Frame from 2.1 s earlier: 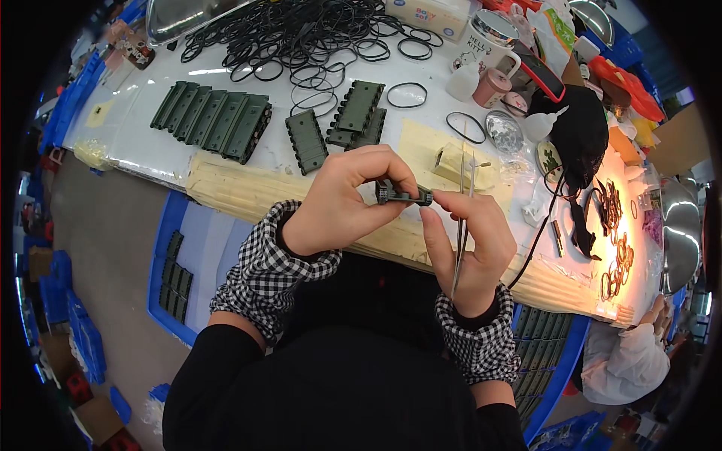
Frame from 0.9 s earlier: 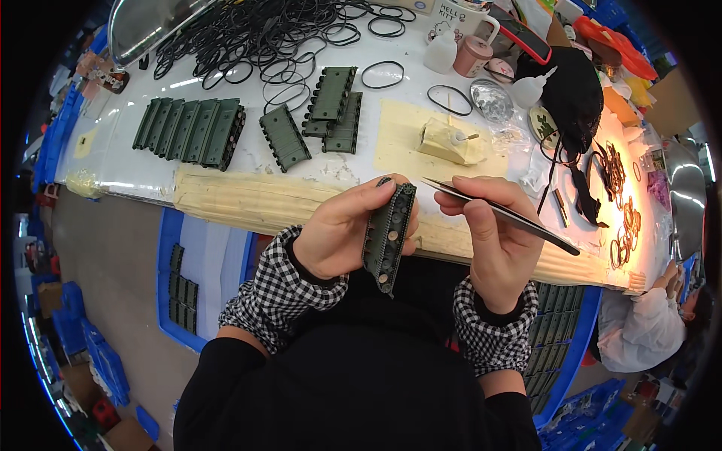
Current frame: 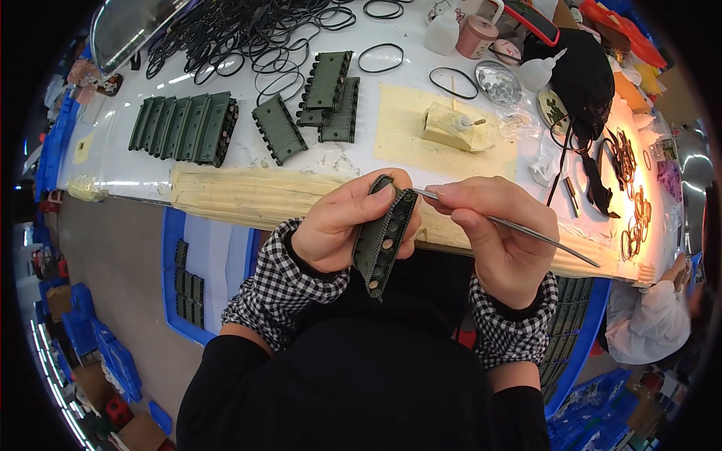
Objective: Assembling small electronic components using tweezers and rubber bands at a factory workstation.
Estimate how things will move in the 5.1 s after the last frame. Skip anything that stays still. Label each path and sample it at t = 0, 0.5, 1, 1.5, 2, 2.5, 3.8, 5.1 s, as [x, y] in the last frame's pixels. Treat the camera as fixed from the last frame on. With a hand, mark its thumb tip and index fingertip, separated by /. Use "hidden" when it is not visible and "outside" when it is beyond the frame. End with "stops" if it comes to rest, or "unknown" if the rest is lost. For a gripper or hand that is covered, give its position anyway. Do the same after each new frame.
metal tweezers: [508, 224] [500, 237] [504, 226] [503, 223] [501, 240] [515, 219] [515, 232] [557, 213]
green toy tank chassis with two tracks: [385, 237] [380, 240] [374, 246] [374, 248] [376, 248] [376, 248] [378, 246] [383, 248]
left hand: [382, 184]/[404, 200] [379, 192]/[391, 210] [379, 195]/[388, 217] [385, 200]/[388, 225] [385, 208]/[398, 221] [385, 198]/[395, 221] [383, 206]/[388, 226] [383, 206]/[390, 228]
right hand: [452, 212]/[446, 195] [434, 221]/[437, 196] [434, 224]/[434, 202] [442, 225]/[436, 205] [430, 238]/[425, 220] [456, 217]/[445, 203] [448, 233]/[443, 212] [520, 217]/[483, 205]

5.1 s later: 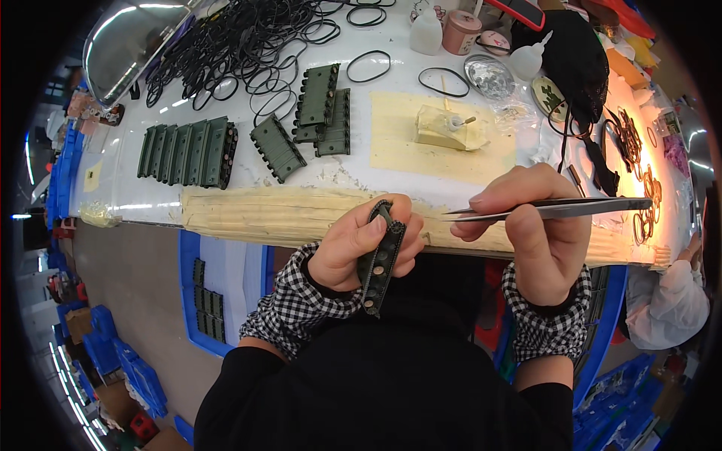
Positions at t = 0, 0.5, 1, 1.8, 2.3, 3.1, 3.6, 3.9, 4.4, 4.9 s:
metal tweezers: [549, 209] [480, 234] [496, 229] [485, 225] [498, 236] [489, 272] [477, 291] [459, 314] [489, 258] [481, 246]
green toy tank chassis with two tracks: [381, 257] [394, 242] [402, 225] [398, 259] [395, 265] [388, 266] [382, 267] stops
left hand: [377, 217]/[389, 237] [394, 210]/[402, 216] [403, 218]/[400, 217] [385, 207]/[406, 228] [388, 211]/[405, 237] [385, 219]/[398, 240] [378, 231]/[394, 241] [379, 225]/[399, 236] [385, 227]/[409, 245] [385, 221]/[404, 245]
right hand: [508, 217]/[474, 207] [442, 232]/[441, 221] [463, 215]/[455, 203] [448, 218]/[454, 171] [450, 239]/[444, 219] [429, 263]/[428, 242] [415, 268]/[419, 247] [411, 270]/[417, 250] [433, 263]/[429, 245] [441, 242]/[431, 223]

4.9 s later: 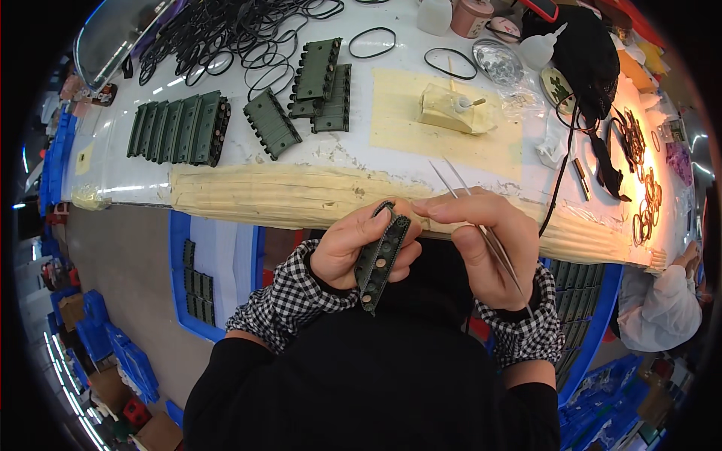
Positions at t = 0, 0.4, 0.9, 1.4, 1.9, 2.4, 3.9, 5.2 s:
metal tweezers: [487, 235] [473, 235] [479, 204] [480, 211] [491, 223] [508, 233] [502, 212] [494, 201]
green toy tank chassis with two tracks: [380, 257] [391, 241] [390, 220] [391, 223] [392, 211] [414, 175] [411, 174] [189, 115]
left hand: [384, 203]/[403, 230] [392, 207]/[398, 214] [394, 217]/[389, 215] [397, 221]/[390, 216] [403, 215]/[394, 207] [419, 191]/[417, 172] [418, 180]/[416, 157] [189, 159]/[182, 151]
right hand: [444, 227]/[435, 207] [424, 228]/[433, 220] [424, 204]/[442, 196] [423, 218]/[448, 206] [437, 216]/[450, 193] [446, 201]/[471, 193] [448, 168]/[475, 160] [458, 179]/[463, 173]

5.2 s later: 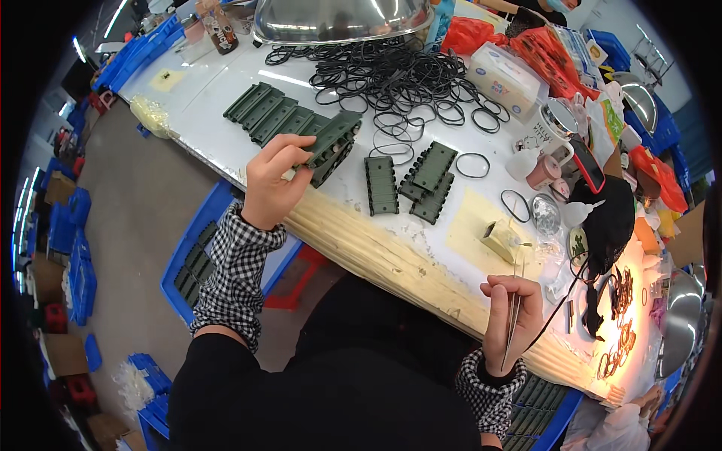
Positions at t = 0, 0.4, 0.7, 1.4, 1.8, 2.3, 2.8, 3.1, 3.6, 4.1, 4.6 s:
metal tweezers: [513, 310] [497, 313] [501, 322] [615, 374] [626, 360] [638, 343] [581, 342] [559, 341] [557, 351] [563, 349] [560, 361]
green camouflage toy tank chassis: [433, 166] [433, 166] [433, 166] [433, 166] [449, 149] [409, 188] [486, 306] [476, 325] [471, 317] [478, 323] [448, 327]
black rubber track band: hidden hidden hidden hidden hidden hidden [565, 315] [540, 322] [528, 331] [531, 337] [517, 340]
left hand: [308, 168]/[312, 159] [317, 178]/[311, 171] [321, 166]/[308, 160] [448, 159]/[431, 143] [444, 150]/[433, 138] [389, 149]/[425, 150] [500, 306]/[521, 287] [484, 336]/[517, 316] [479, 313]/[515, 303] [481, 322]/[515, 316] [429, 341]/[486, 332]
right hand: [496, 289]/[501, 286] [477, 288]/[483, 286] [484, 298]/[492, 293] [620, 363]/[613, 365] [627, 339]/[630, 336] [635, 338]/[636, 341] [577, 309]/[583, 304] [551, 307]/[558, 301] [533, 326]/[532, 317] [544, 326]/[535, 317] [535, 330]/[544, 311]

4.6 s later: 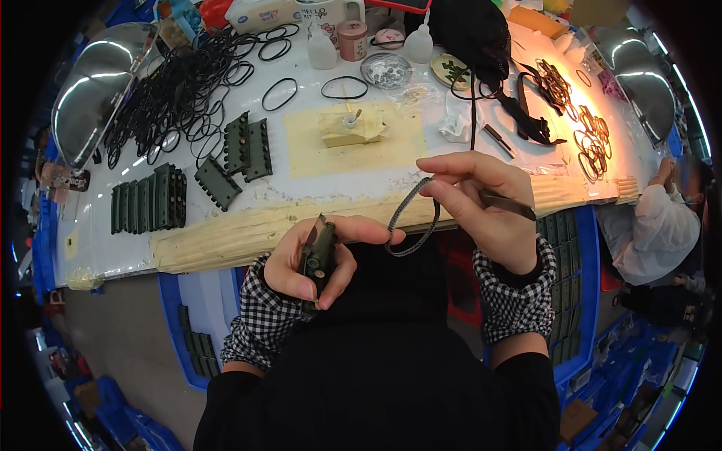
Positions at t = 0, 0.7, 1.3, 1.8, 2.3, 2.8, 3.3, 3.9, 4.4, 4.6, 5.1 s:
metal tweezers: [496, 202] [472, 194] [440, 248] [403, 151] [399, 155] [391, 159] [384, 154] [389, 184] [371, 204] [365, 211] [381, 198]
green camouflage toy tank chassis: [318, 259] [286, 221] [288, 192] [306, 204] [320, 195] [325, 192] [325, 192] [314, 184] [309, 185] [308, 188] [309, 193]
black rubber track band: [413, 216] [385, 188] [389, 205] [349, 188] [361, 186] [334, 187] [336, 185] [319, 172] [315, 171] [313, 173] [312, 179]
left hand: [300, 289]/[378, 231] [265, 245]/[349, 185] [266, 158]/[337, 148] [313, 202]/[338, 180] [322, 186]/[340, 170] [326, 186]/[339, 167] [324, 187]/[335, 163] [307, 172]/[324, 150] [304, 178]/[317, 159] [304, 176]/[318, 158] [306, 179]/[326, 166]
right hand: [431, 189]/[423, 164] [422, 185]/[403, 177] [404, 230]/[408, 214] [350, 177]/[344, 161] [350, 164]/[352, 155] [344, 161]/[352, 155] [343, 164]/[355, 164] [342, 169]/[328, 142] [342, 177]/[316, 147] [342, 181]/[315, 151] [337, 177]/[320, 152]

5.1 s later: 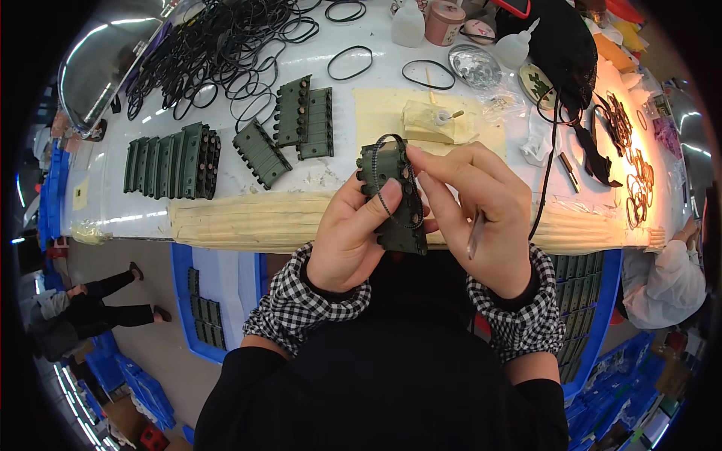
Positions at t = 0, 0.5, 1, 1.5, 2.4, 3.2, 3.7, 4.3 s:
metal tweezers: [477, 225] [505, 207] [467, 224] [422, 271] [402, 289] [397, 297] [426, 309] [452, 301]
green camouflage toy tank chassis: [393, 197] [393, 190] [394, 187] [375, 195] stops
black rubber track band: [396, 180] [418, 189] [420, 193] [394, 193] [382, 204] [378, 205] stops
left hand: [389, 179]/[409, 164] [408, 194]/[413, 156] [409, 191]/[410, 155] [377, 181]/[404, 174] [358, 179]/[394, 187] [351, 168]/[392, 190] [335, 152]/[373, 174] [344, 150]/[375, 176]
right hand: [428, 185]/[417, 154] [439, 178]/[441, 172] [411, 205]/[431, 213] [389, 222]/[411, 227] [374, 241]/[402, 245] [365, 247]/[400, 257] [385, 274]/[392, 254] [414, 258]/[401, 246]

